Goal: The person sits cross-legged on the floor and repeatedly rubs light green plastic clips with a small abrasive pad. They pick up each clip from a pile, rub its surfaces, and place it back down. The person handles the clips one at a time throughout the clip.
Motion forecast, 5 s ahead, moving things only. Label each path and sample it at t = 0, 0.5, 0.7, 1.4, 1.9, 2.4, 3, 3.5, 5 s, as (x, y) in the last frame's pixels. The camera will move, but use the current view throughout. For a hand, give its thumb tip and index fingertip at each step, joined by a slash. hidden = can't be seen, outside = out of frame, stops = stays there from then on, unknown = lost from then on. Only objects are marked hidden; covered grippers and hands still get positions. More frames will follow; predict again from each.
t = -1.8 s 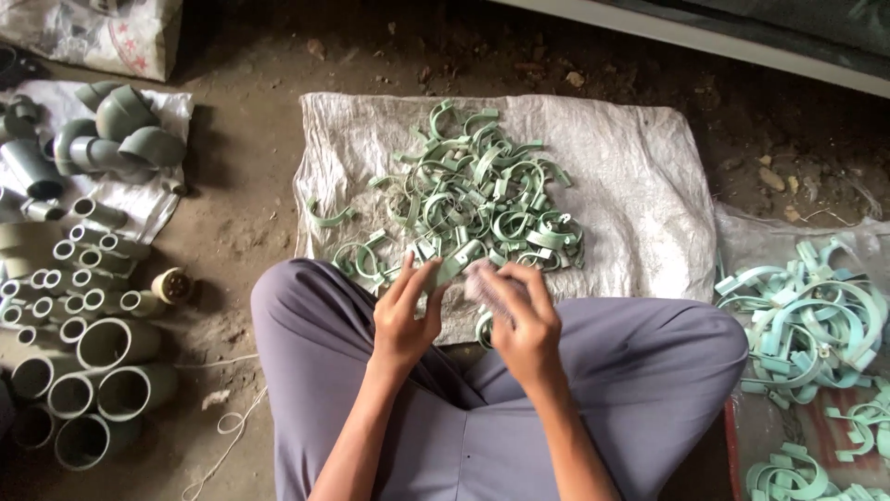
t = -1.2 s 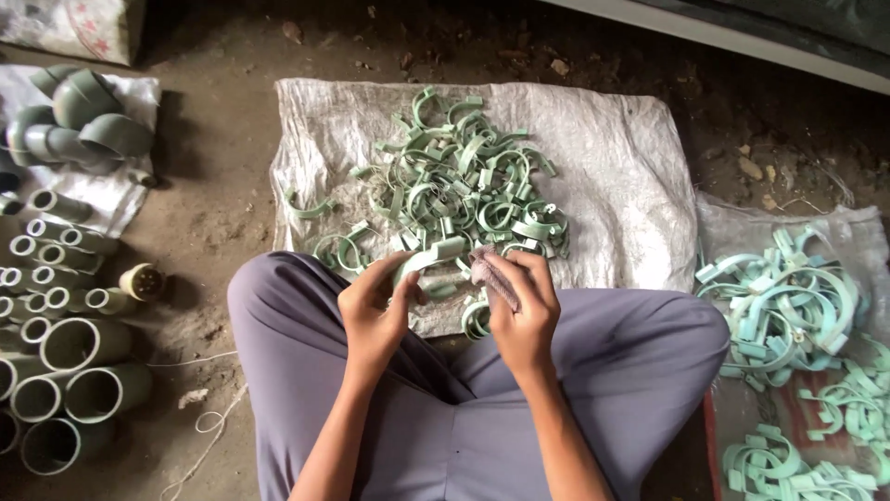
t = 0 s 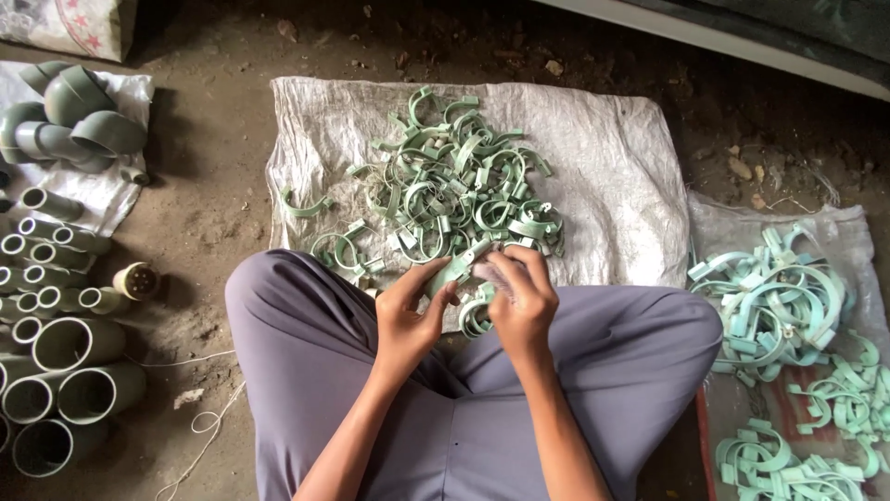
pinkish-grey abrasive pad: (492, 274) (494, 271) (486, 281) (493, 273) (489, 279) (518, 274) (492, 279) (493, 281) (465, 279)
large light green plastic clip: (456, 269) (458, 271) (455, 273) (453, 275) (450, 284) (458, 261) (453, 271) (453, 273) (439, 274)
left hand: (454, 280)/(448, 256) (458, 285)/(450, 260) (460, 288)/(454, 263) (460, 282)/(454, 255) (466, 287)/(466, 265) (450, 274)/(450, 251) (447, 279)/(448, 254) (456, 283)/(454, 258) (430, 263)/(439, 280)
right hand: (496, 264)/(489, 259) (508, 271)/(492, 258) (502, 279)/(478, 268) (503, 273)/(485, 261) (494, 269)/(489, 264) (520, 277)/(515, 260) (515, 275)/(492, 263) (510, 281)/(491, 267) (478, 281)/(459, 268)

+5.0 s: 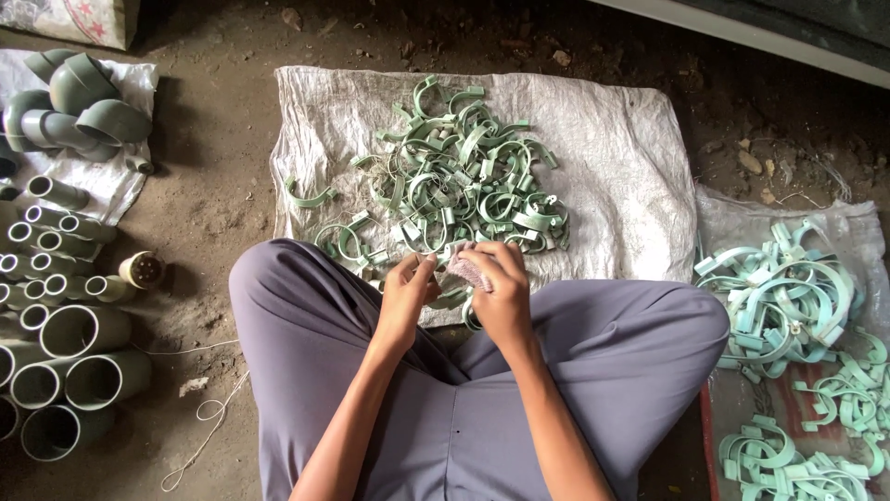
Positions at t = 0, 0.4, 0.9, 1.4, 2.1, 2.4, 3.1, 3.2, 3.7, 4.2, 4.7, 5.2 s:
pinkish-grey abrasive pad: (469, 270) (527, 269) (503, 275) (517, 265) (486, 282) (522, 264) (496, 264) (500, 265) (490, 267) (489, 279) (492, 281) (493, 274)
large light green plastic clip: (442, 264) (418, 292) (438, 300) (455, 273) (454, 270) (457, 265) (477, 277) (481, 275) (469, 277) (462, 271) stops
left hand: (434, 254)/(442, 271) (417, 249)/(444, 262) (432, 261)/(458, 272) (460, 283)/(452, 284) (461, 282)/(452, 285) (460, 288)/(446, 282) (460, 292)/(460, 304) (460, 292)/(458, 306) (462, 289)/(452, 299) (464, 295)/(456, 300) (468, 302)/(463, 292) (469, 305)/(466, 290)
right hand: (482, 272)/(462, 258) (529, 248)/(526, 244) (501, 272)/(501, 254) (524, 257)/(517, 248) (504, 272)/(479, 265) (536, 264)/(514, 252) (496, 256)/(481, 258) (493, 261)/(482, 265) (502, 274)/(480, 263) (506, 287)/(472, 276) (493, 278)/(474, 284) (491, 269)/(480, 277)

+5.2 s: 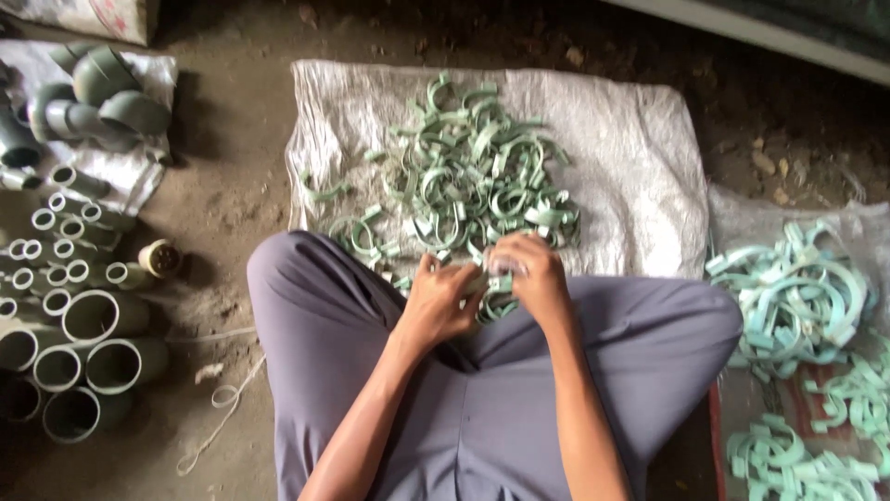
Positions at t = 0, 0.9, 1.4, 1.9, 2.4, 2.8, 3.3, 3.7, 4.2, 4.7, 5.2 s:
pinkish-grey abrasive pad: (506, 264) (499, 264) (509, 269) (517, 279) (541, 264) (533, 261) (510, 271) (675, 287) outside (782, 427) (463, 285)
large light green plastic clip: (477, 260) (473, 257) (479, 256) (483, 256) (477, 267) (483, 279) (451, 253) (640, 208) outside hidden hidden
small bunch of green clips: (498, 298) (498, 298) (498, 298) (498, 298) (498, 298) (498, 298) (498, 298) (498, 298) (498, 298) (498, 298) (483, 309)
left hand: (481, 295)/(479, 280) (479, 282)/(476, 277) (479, 280)/(477, 277) (487, 282)/(486, 278) (453, 256)/(463, 268) (460, 263)/(469, 277) (428, 242)/(443, 252) (429, 240)/(457, 232) (457, 249)/(454, 225) (440, 249)/(429, 220) (416, 248)/(407, 220)
right hand: (503, 260)/(493, 267) (502, 260)/(490, 261) (494, 269)/(495, 263) (497, 265)/(498, 266) (526, 258)/(546, 219) (524, 259)/(523, 233) (493, 276)/(480, 262) (704, 259)/(683, 250) outside (811, 427)/(801, 412) (507, 326)/(482, 283)

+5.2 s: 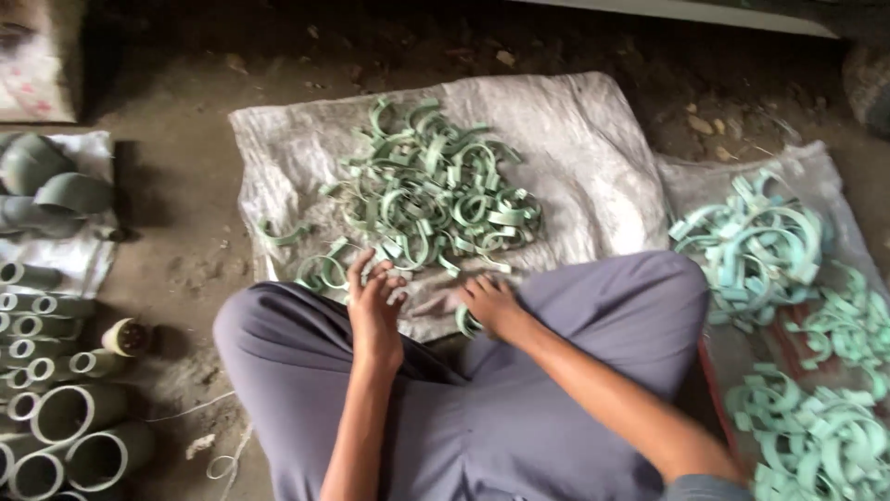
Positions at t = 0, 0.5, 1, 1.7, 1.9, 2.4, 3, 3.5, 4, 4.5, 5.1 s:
pinkish-grey abrasive pad: (445, 301) (439, 290) (505, 157) (480, 306) (475, 308) (465, 290) (475, 310) (476, 301) (502, 232) (499, 248) (457, 245)
small bunch of green clips: (469, 320) (468, 309) (483, 209) (454, 230) (454, 230) (454, 230) (454, 230) (454, 230) (454, 230) hidden hidden
small light green plastic clip: hidden hidden hidden hidden hidden hidden hidden hidden (456, 255) (443, 247) (418, 245)
left hand: (386, 277)/(372, 251) (380, 265)/(373, 241) (374, 269)/(366, 246) (389, 270)/(384, 245) (387, 270)/(383, 245) (388, 271)/(384, 245) (395, 273)/(391, 247) (397, 274)/(393, 248) (417, 275)/(419, 254) (426, 259)/(431, 242) (413, 266)/(413, 255)
right hand: (495, 332)/(463, 294) (471, 291)/(469, 290) (499, 203)/(501, 193) (500, 305)/(502, 296) (491, 314)/(497, 308) (482, 301)/(495, 302) (496, 316)/(499, 310) (497, 307)/(502, 306) (482, 244)/(486, 256) (488, 248)/(489, 259) (442, 261)/(450, 273)

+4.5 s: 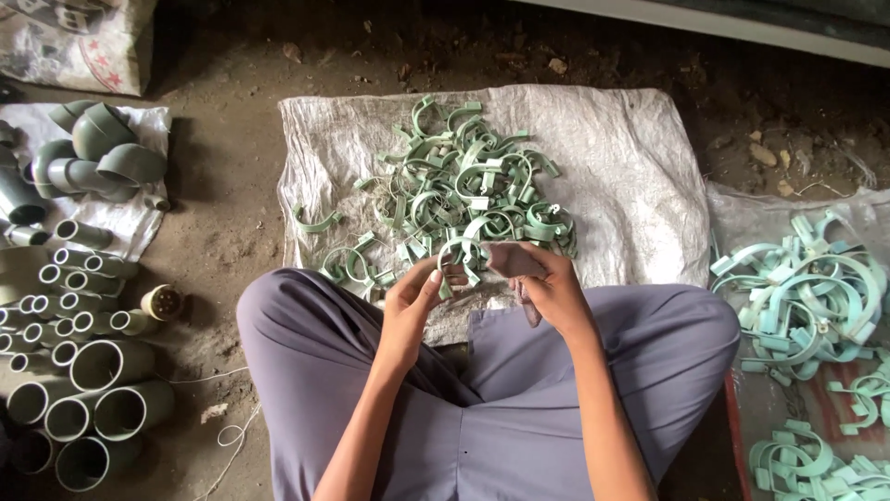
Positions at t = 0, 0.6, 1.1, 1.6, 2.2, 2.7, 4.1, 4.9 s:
pinkish-grey abrasive pad: (516, 267) (473, 259) (489, 264) (510, 249) (458, 286) (475, 292) (466, 302) (478, 335)
small light green plastic clip: (459, 259) (434, 254) (461, 278) (470, 281) hidden hidden hidden (453, 298)
left hand: (440, 270)/(448, 252) (427, 274)/(430, 262) (461, 289)/(457, 257) (469, 291)/(464, 279) (459, 295)/(455, 294) (450, 291)/(460, 292) (459, 306)/(463, 300) (444, 304)/(447, 303)
right hand: (504, 265)/(505, 277) (455, 274)/(463, 286) (465, 259)/(482, 288) (511, 253)/(492, 231) (477, 283)/(465, 292) (479, 282)/(483, 288) (463, 291)/(467, 304) (462, 280)/(451, 286)

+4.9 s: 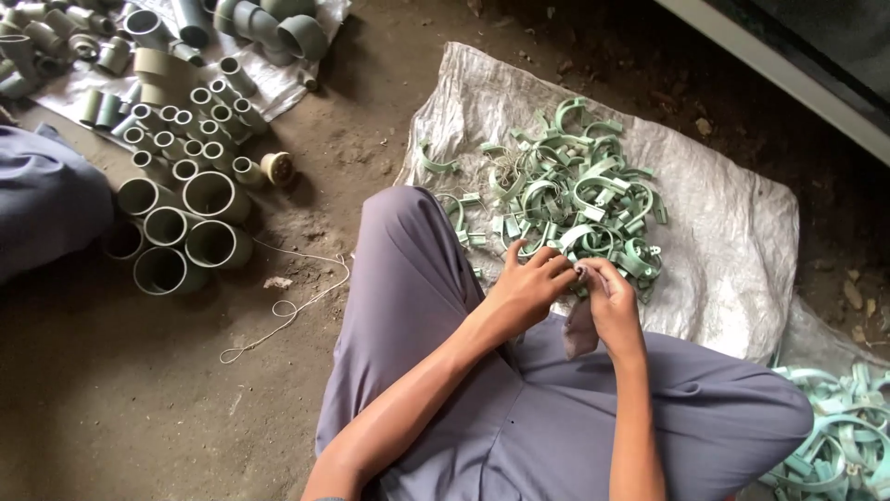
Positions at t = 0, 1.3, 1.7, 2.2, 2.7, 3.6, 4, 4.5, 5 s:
pinkish-grey abrasive pad: (580, 320) (611, 304) (623, 299) (626, 269) (630, 269) (636, 299) (635, 288) (633, 294) (625, 285)
small light green plastic clip: (573, 278) (592, 262) (611, 273) (602, 250) (598, 256) (596, 260) (595, 264) (600, 257) (602, 252)
left hand: (563, 279)/(567, 279) (540, 272)/(573, 232) (619, 290)/(616, 270) (613, 257)/(607, 248) (614, 267)/(609, 252) (604, 266)/(596, 259) (602, 268)/(596, 264) (607, 257)/(599, 259) (607, 251)/(598, 256)
right hand: (589, 266)/(573, 267) (619, 260)/(605, 255) (639, 252)/(624, 252) (635, 251)/(618, 249) (620, 260)/(624, 278) (630, 270)/(619, 269) (641, 263)/(628, 262) (639, 265)/(625, 266) (638, 258)/(629, 245)

